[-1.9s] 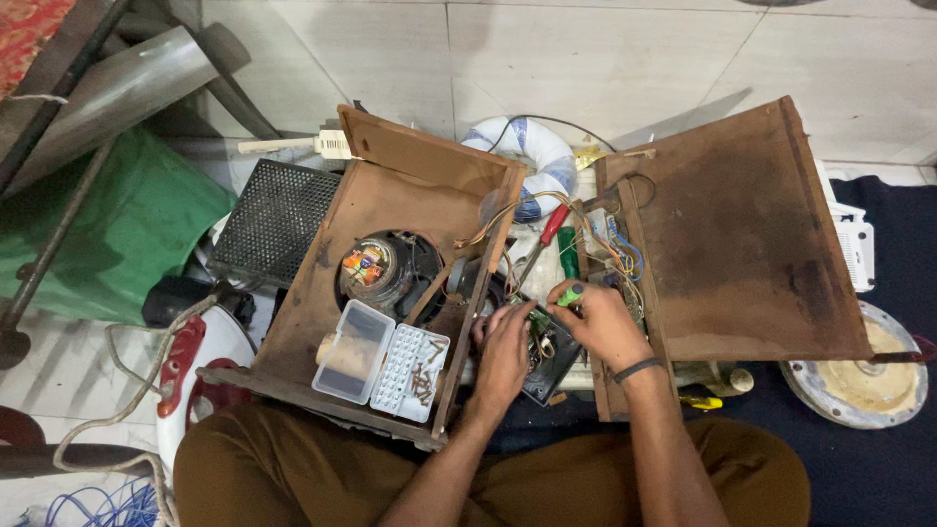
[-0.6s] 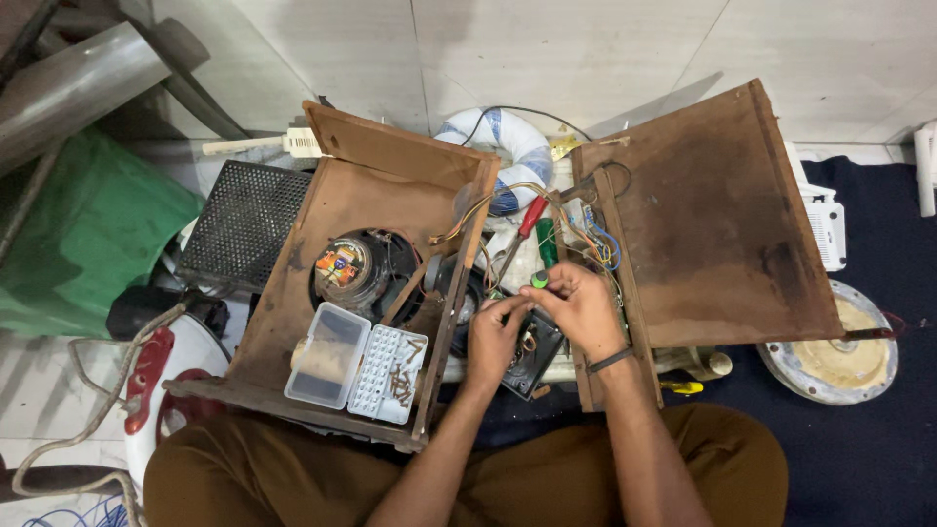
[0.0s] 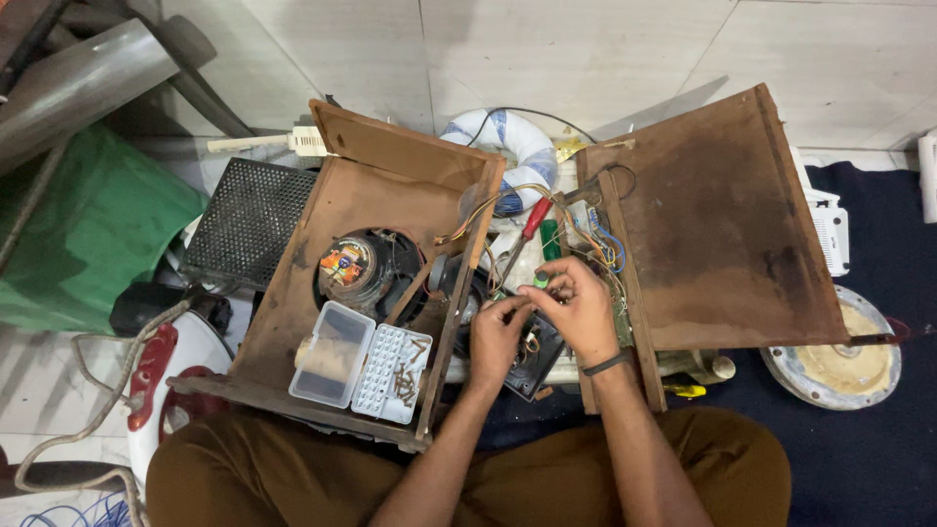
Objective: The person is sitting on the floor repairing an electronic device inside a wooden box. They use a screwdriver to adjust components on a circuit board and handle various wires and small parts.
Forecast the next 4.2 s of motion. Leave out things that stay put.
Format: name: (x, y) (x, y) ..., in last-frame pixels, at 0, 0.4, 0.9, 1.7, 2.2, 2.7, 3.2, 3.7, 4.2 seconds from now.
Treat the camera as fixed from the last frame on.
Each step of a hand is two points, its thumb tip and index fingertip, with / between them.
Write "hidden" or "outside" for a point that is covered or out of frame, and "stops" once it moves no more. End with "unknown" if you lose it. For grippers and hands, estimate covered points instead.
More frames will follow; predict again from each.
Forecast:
right hand: (525, 290)/(542, 271) (543, 294)/(537, 253) (539, 296)/(536, 259) (533, 303)/(532, 260) (534, 293)/(531, 258) (537, 295)/(534, 252) (533, 289)/(538, 259) stops

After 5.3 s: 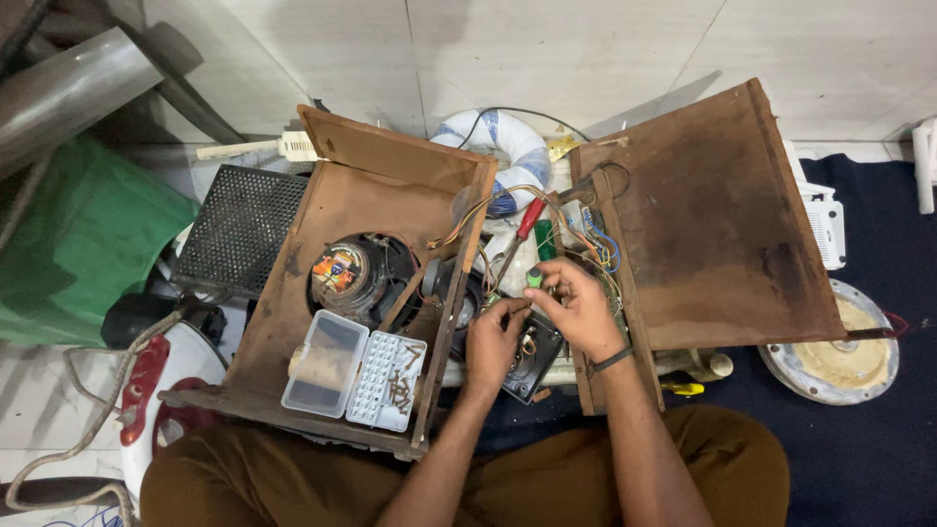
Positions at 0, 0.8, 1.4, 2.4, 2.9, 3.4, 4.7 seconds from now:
light green screwdriver: (533, 281) (538, 279) (538, 278) (545, 281) (539, 282) (539, 276) (567, 260)
right hand: (528, 293)/(535, 269) (534, 290)/(524, 262) (534, 291)/(537, 264) (530, 290)/(540, 267) (532, 297)/(538, 263) (536, 290)/(537, 256) (563, 263)/(570, 243)

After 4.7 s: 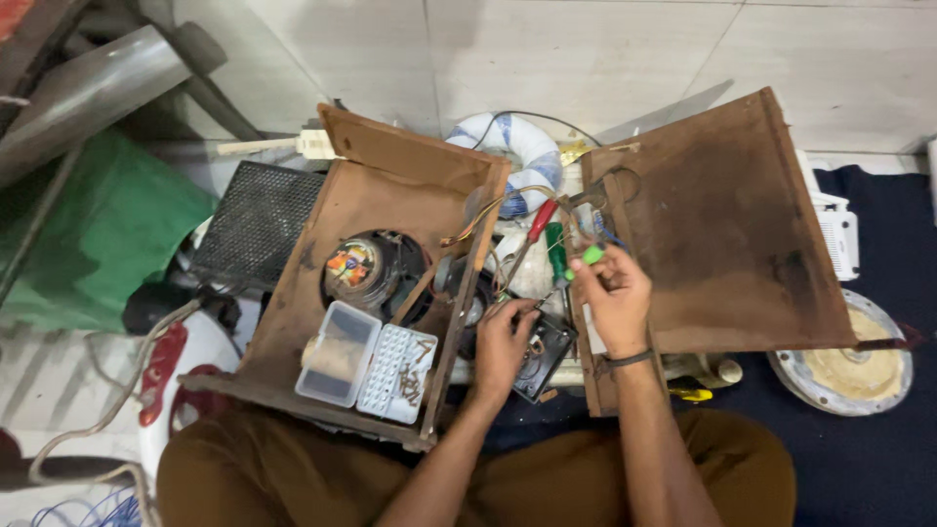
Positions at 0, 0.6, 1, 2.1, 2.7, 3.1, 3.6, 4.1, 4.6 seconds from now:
light green screwdriver: (581, 262) (601, 263) (591, 265) (553, 277) (540, 279) (586, 267) (579, 266) (566, 268) (565, 270)
small green circuit board: hidden (503, 341) (503, 341) (503, 341) (503, 341) (503, 341) (520, 318) stops
left hand: (535, 313)/(533, 303) (519, 341)/(518, 313) (425, 395)/(432, 379) (443, 375)/(437, 357) (485, 355)/(479, 339) (558, 383)/(551, 352) (549, 361)/(525, 315) (556, 392)/(539, 333) (544, 362)/(520, 335)
right hand: (577, 264)/(584, 246) (613, 256)/(616, 240) (606, 256)/(611, 246) (551, 274)/(554, 254) (536, 279)/(536, 259) (581, 262)/(583, 246) (570, 266)/(571, 253) (560, 270)/(558, 255) (557, 271)/(556, 259)

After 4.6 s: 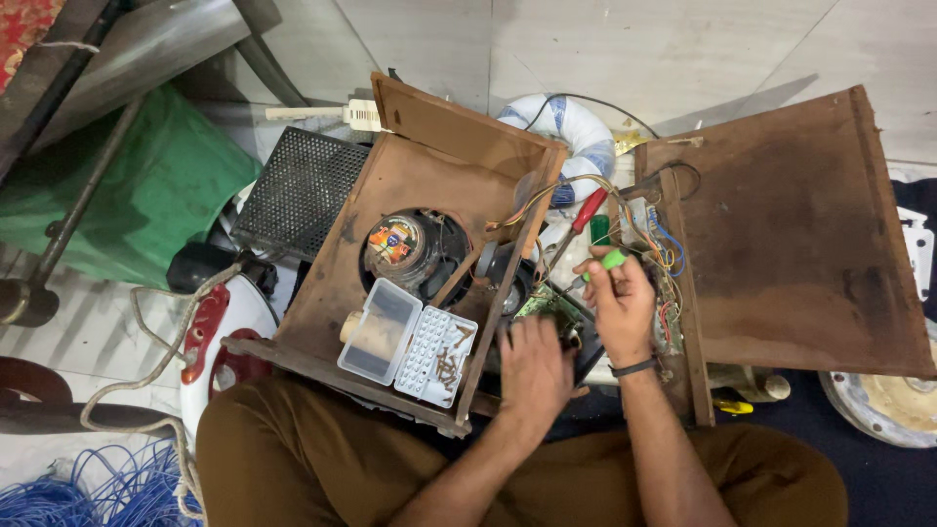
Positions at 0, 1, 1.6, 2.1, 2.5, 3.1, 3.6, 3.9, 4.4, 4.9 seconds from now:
light green screwdriver: (602, 265) (625, 266) (632, 265) (626, 263) (619, 264) (618, 263) (611, 265) (603, 264) (606, 265) (611, 266)
left hand: (571, 358)/(548, 329) (562, 351)/(514, 310) (561, 352)/(518, 310) (560, 359)/(531, 302) (564, 344)/(553, 297) (554, 337)/(551, 288) (550, 337)/(544, 290) stops
right hand: (593, 266)/(592, 253) (607, 260)/(619, 265) (620, 257)/(626, 261) (610, 256)/(623, 256) (607, 258)/(616, 257) (609, 257)/(615, 255) (597, 262)/(606, 256) (587, 264)/(598, 255) (586, 264)/(605, 259) (593, 266)/(608, 263)

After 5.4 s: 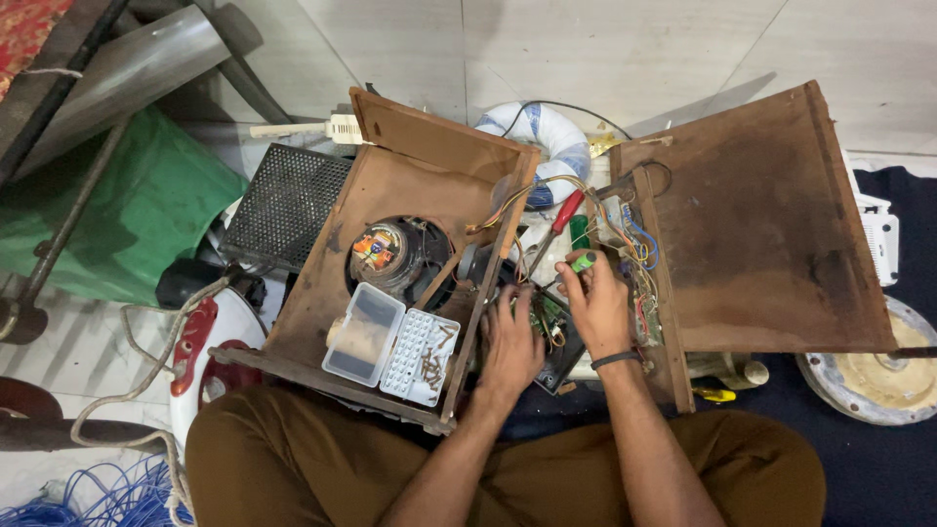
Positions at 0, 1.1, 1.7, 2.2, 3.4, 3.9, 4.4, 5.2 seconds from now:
light green screwdriver: (580, 265) (565, 268) (559, 269) (569, 262) (582, 258) (574, 261) (571, 262) (565, 264)
right hand: (560, 265)/(571, 260) (546, 272)/(557, 261) (544, 274)/(553, 254) (555, 271)/(574, 231) (573, 264)/(587, 234) (564, 270)/(580, 241) (562, 271)/(578, 244) (550, 271)/(574, 248)

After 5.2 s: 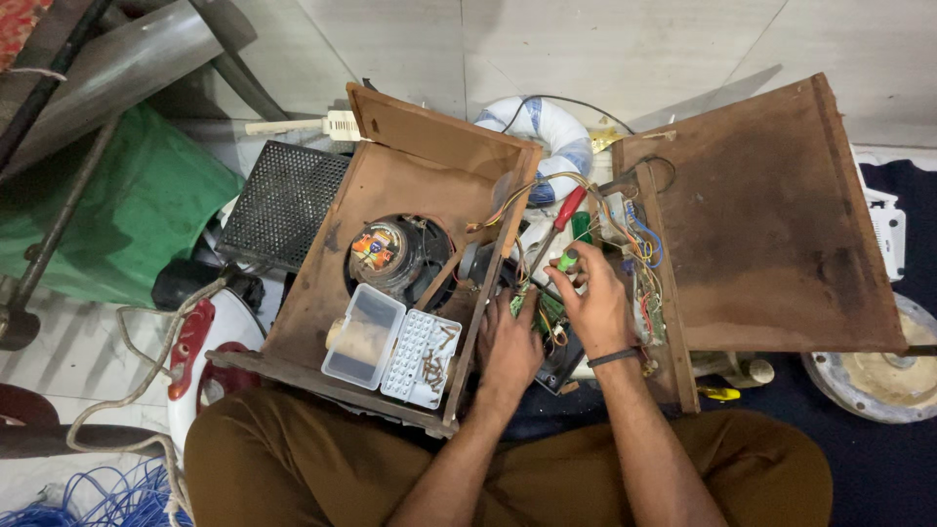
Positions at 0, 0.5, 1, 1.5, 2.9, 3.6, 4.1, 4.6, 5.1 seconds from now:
right hand: (549, 271)/(574, 246) (551, 270)/(554, 238) (554, 269)/(556, 246) (551, 267)/(548, 249) (579, 260)/(586, 239) (568, 262)/(576, 241) (545, 268)/(553, 250) (544, 267)/(546, 249) (540, 269)/(544, 249)

